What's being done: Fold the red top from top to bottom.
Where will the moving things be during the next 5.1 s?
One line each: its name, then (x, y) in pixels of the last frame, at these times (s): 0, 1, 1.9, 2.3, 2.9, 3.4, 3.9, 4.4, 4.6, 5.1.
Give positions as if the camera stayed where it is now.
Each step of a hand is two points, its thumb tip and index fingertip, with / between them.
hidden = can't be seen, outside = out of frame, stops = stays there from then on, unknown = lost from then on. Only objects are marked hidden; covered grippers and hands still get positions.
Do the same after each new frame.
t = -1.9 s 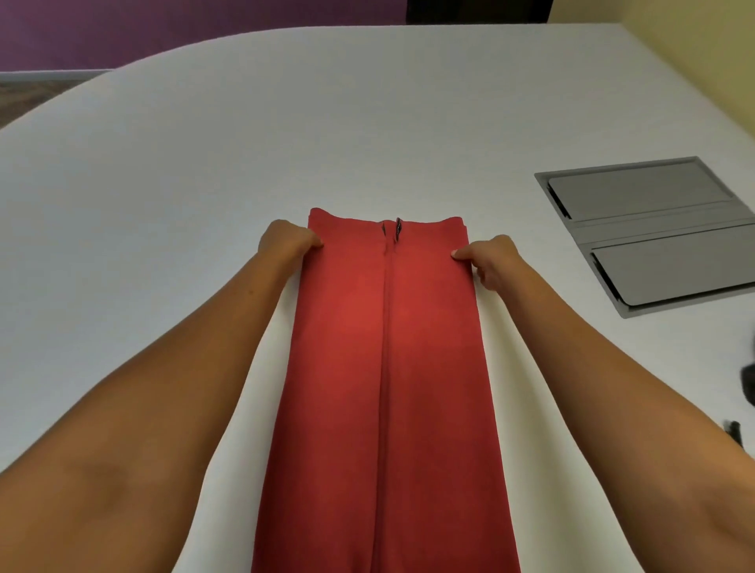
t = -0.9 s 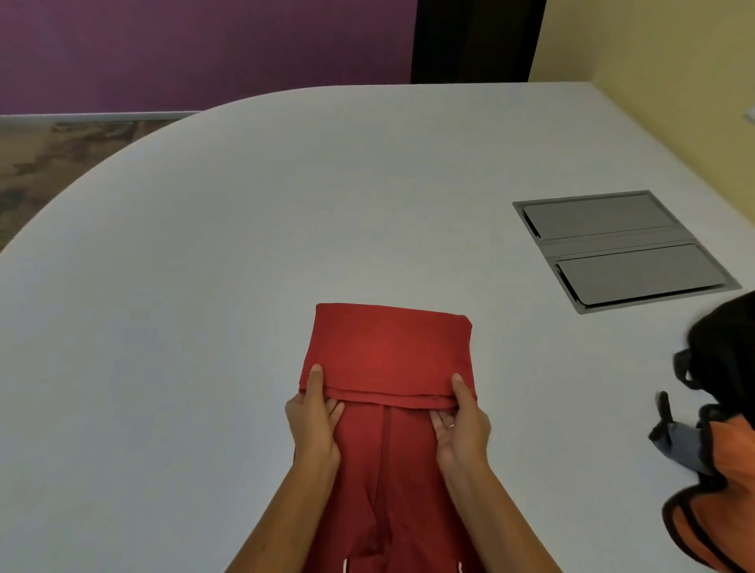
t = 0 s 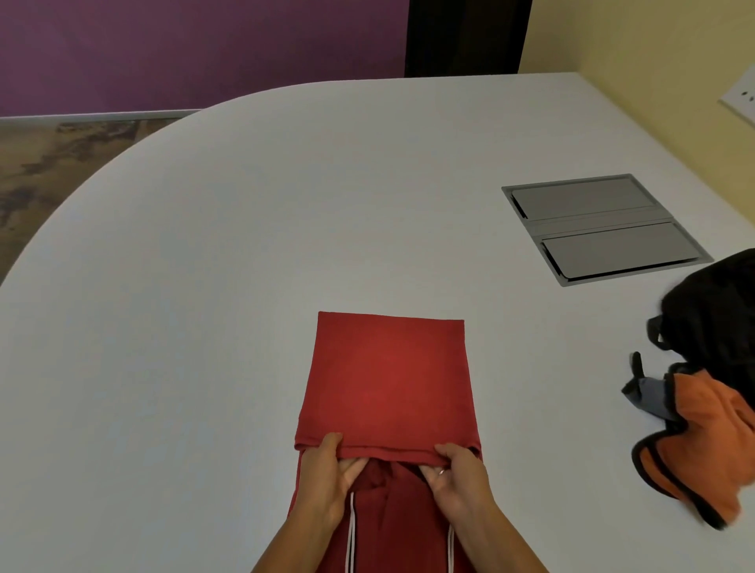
red polo shirt: (388, 437) (389, 439) (390, 399) (396, 459) (388, 486) (389, 479) (388, 468) (390, 395) (403, 331) (402, 484)
left hand: (343, 436)/(340, 420) (334, 312)/(328, 298) (320, 268)/(327, 262) (292, 487)/(303, 472) outside (304, 381)/(305, 407) (311, 369)/(303, 369) (327, 344)/(326, 333) (309, 328)/(322, 313) (305, 568)/(321, 560)
right hand: (430, 452)/(438, 432) (445, 319)/(452, 304) (490, 275)/(480, 265) (500, 474)/(487, 457) (486, 566)/(469, 562) (452, 379)/(464, 399) (428, 392)/(436, 365) (464, 358)/(467, 346) (496, 354)/(487, 330) outside/(473, 562)

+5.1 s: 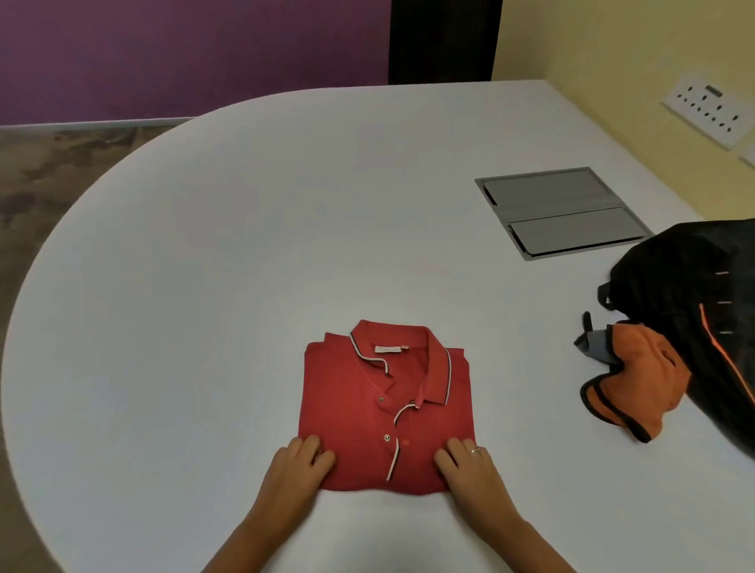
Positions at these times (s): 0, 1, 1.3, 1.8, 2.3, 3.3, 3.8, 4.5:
red polo shirt: (387, 413) (387, 420) (391, 411) (392, 416) (394, 427) stops
left hand: (307, 478)/(320, 473) (341, 353)/(335, 352) (339, 343)/(345, 338) (313, 396)/(310, 401) (316, 445)/(311, 436) (396, 430)/(394, 396) (376, 385)/(382, 398) (362, 373)/(360, 371)
right hand: (458, 480)/(445, 471) (445, 368)/(453, 368) (469, 371)/(470, 359) (470, 411)/(471, 428) (462, 469)/(470, 460) (422, 415)/(413, 407) (433, 412)/(437, 404) (425, 391)/(425, 391)

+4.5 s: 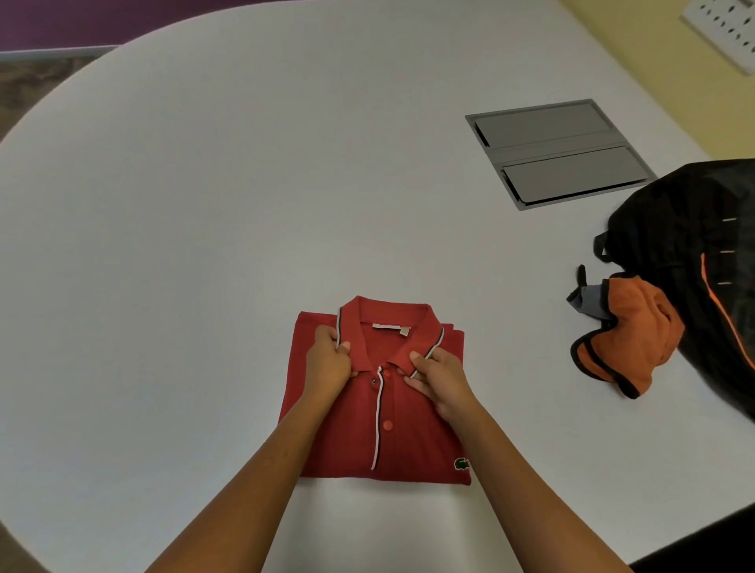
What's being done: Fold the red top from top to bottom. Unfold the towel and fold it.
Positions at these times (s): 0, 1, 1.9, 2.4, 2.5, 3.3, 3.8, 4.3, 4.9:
red polo shirt: (377, 396) (374, 393) (293, 401) (292, 412) (300, 415) (324, 400) (272, 403) (319, 486) (319, 486)
orange and gray towel: (630, 331) (630, 331) (630, 331) (630, 331) (630, 331) (640, 326) (553, 328) (521, 346) (579, 387)
left hand: (343, 341)/(341, 339) (347, 396)/(338, 363) (267, 405)/(259, 381) (270, 400)/(261, 377) (299, 397)/(291, 371) (389, 399)/(372, 373) (342, 404)/(324, 384) (469, 392)/(446, 336) (478, 291)/(522, 291)
right hand: (411, 357)/(411, 357) (402, 392)/(423, 368) (328, 400)/(347, 369) (352, 426)/(365, 379) (378, 423)/(391, 388) (599, 363)/(626, 316) (549, 374)/(533, 336) (531, 346)/(526, 315) (716, 221)/(702, 270)

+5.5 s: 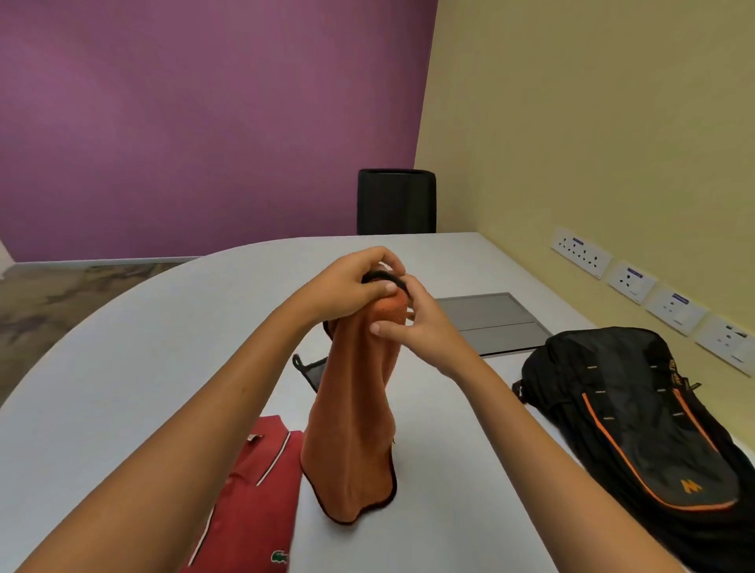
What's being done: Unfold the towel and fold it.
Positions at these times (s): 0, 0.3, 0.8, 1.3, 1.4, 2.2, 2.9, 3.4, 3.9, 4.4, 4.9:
orange and gray towel: (354, 402) (381, 388) (387, 324) (417, 306) (417, 297) (404, 431) (420, 481) (417, 463) (408, 448) stops
left hand: (392, 274)/(402, 266) (333, 217)/(342, 215) (305, 233)/(298, 233) (332, 239)/(331, 235) (333, 235)/(332, 233) (309, 506)/(322, 501) (318, 535)/(321, 539) (328, 435)/(333, 436) (332, 394)/(337, 395) (386, 441)/(378, 423) (358, 437)/(350, 419)
right hand: (369, 320)/(377, 279) (411, 314)/(433, 321) (512, 289)/(511, 283) (513, 246)/(508, 243) (514, 245)/(509, 240) (512, 513)/(496, 512) outside (515, 462)/(507, 457) (485, 406)/(480, 405) (442, 436)/(447, 424) (456, 447)/(476, 434)

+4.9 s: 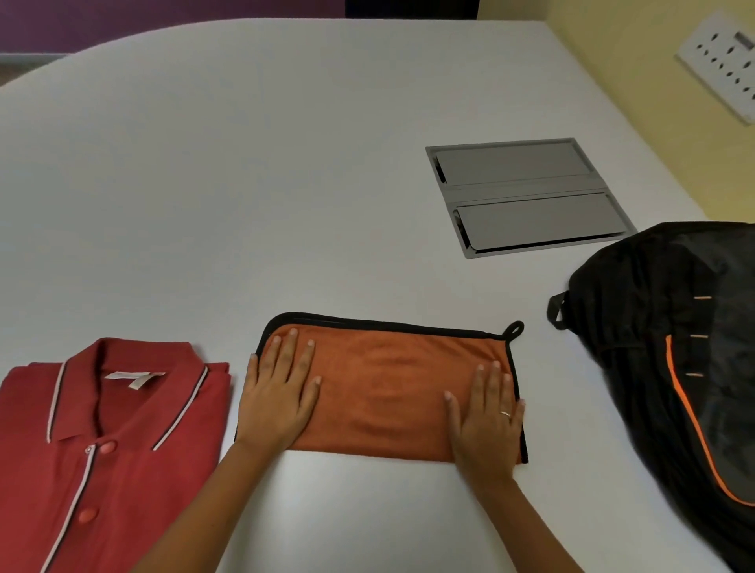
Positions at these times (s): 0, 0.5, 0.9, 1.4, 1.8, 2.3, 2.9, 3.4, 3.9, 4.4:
orange and gray towel: (385, 392) (385, 392) (385, 392) (391, 396) (389, 399) (391, 404) (393, 408) (391, 403) (395, 402) (398, 404)
left hand: (311, 377)/(305, 345) (360, 377)/(357, 344) (301, 365)/(291, 335) (285, 363)/(274, 378) (278, 375)/(266, 359) (267, 386)/(264, 380) (286, 349)/(281, 343) (278, 333)/(283, 330) (286, 376)/(263, 382) (283, 382)/(274, 352)
right hand: (452, 396)/(484, 374) (374, 374)/(384, 344) (449, 370)/(464, 348) (499, 400)/(509, 413) (491, 409)/(509, 425) (504, 426)/(494, 388) (503, 373)/(507, 381) (519, 364)/(516, 366) (392, 400)/(404, 372) (351, 431)/(371, 397)

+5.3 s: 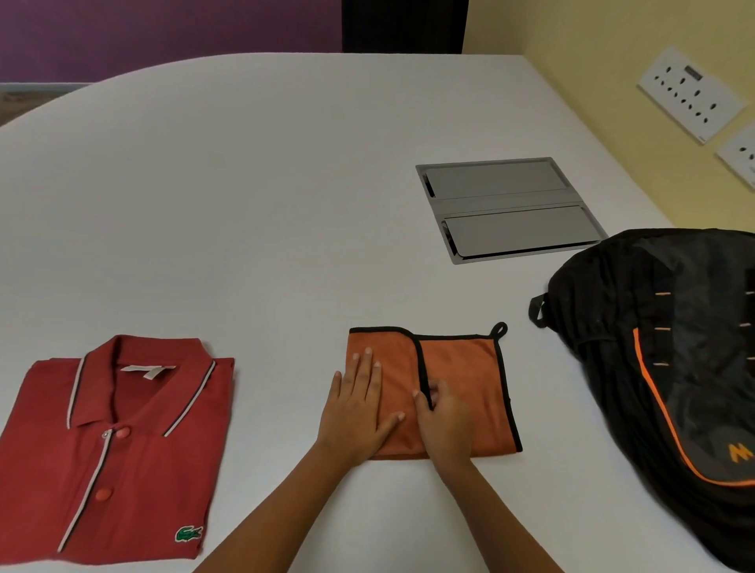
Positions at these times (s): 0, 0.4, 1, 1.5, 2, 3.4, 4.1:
orange and gray towel: (427, 395) (428, 394) (415, 403) (414, 401) (387, 407) (368, 418) (231, 562)
left hand: (399, 406)/(372, 369) (367, 377)/(352, 348) (358, 399)/(348, 367) (419, 450)/(393, 398) (352, 351)/(376, 363) (389, 464)/(368, 395) (200, 490)/(245, 451)
right hand: (418, 392)/(425, 386) (386, 399)/(395, 379) (466, 411)/(493, 394) (481, 413)/(501, 417) (365, 456)/(367, 416) (409, 431)/(395, 423) (375, 411)/(280, 395)

